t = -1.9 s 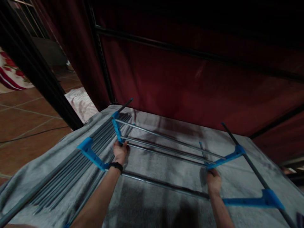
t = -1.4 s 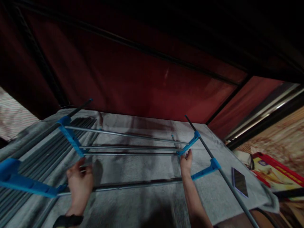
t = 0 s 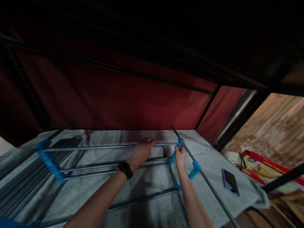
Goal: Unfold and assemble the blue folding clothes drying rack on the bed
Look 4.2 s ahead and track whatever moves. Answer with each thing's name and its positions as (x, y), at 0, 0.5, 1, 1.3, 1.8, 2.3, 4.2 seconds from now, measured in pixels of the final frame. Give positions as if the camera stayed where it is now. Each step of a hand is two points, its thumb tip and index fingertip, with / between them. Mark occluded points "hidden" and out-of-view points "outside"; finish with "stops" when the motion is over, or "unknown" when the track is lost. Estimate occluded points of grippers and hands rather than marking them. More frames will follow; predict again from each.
blue and gray drying rack frame: (124, 177) (125, 176) (125, 176) (125, 176) (124, 177) (122, 184) (120, 180)
left hand: (150, 147)/(154, 147) (149, 146)/(154, 147) (150, 145)/(153, 145) (150, 145)/(153, 146) (149, 147)/(152, 149) (147, 149)/(150, 150) (57, 144)/(53, 149)

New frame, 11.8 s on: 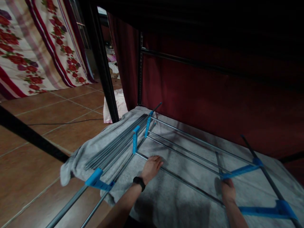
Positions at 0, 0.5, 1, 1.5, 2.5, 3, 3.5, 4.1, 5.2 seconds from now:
left hand: (162, 163)/(164, 161) (162, 163)/(163, 163) (166, 171)/(164, 164) (165, 171)/(163, 163) (169, 160)/(174, 156) (179, 154)/(182, 155) stops
right hand: (221, 181)/(222, 180) (220, 182)/(222, 180) (212, 186)/(213, 181) (206, 194)/(203, 186) (222, 183)/(226, 179) unknown

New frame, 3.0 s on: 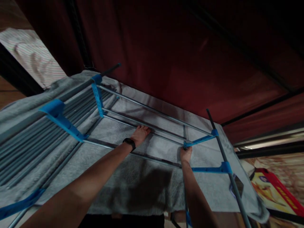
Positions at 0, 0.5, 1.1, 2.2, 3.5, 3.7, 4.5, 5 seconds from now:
left hand: (147, 134)/(151, 134) (146, 133)/(152, 133) (146, 133)/(152, 133) (145, 133)/(150, 135) (144, 133)/(150, 132) (144, 133)/(150, 132) (142, 132)/(141, 132) (141, 132)/(140, 132)

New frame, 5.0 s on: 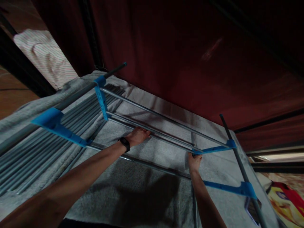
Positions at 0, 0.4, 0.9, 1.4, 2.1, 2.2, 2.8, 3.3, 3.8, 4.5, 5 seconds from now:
left hand: (149, 137)/(147, 136) (149, 137)/(147, 136) (145, 136)/(145, 135) (138, 132)/(144, 133) (106, 132)/(106, 125) (105, 127)/(105, 121) (108, 122)/(107, 122) (108, 122)/(110, 122) (110, 120)/(110, 122) (110, 123)/(109, 122) (111, 122)/(110, 122)

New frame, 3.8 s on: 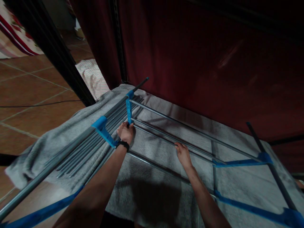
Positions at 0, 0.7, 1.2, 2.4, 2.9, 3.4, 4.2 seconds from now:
left hand: (132, 123)/(131, 125) (131, 126)/(131, 126) (133, 126)/(132, 125) (136, 128)/(128, 123) (177, 149)/(183, 147) (176, 146)/(180, 147) (176, 147)/(179, 147)
right hand: (177, 147)/(173, 144) (177, 147)/(173, 144) (176, 148)/(173, 144) (186, 155)/(183, 148) (216, 170)/(221, 169) (212, 166)/(216, 169) (213, 166)/(216, 167)

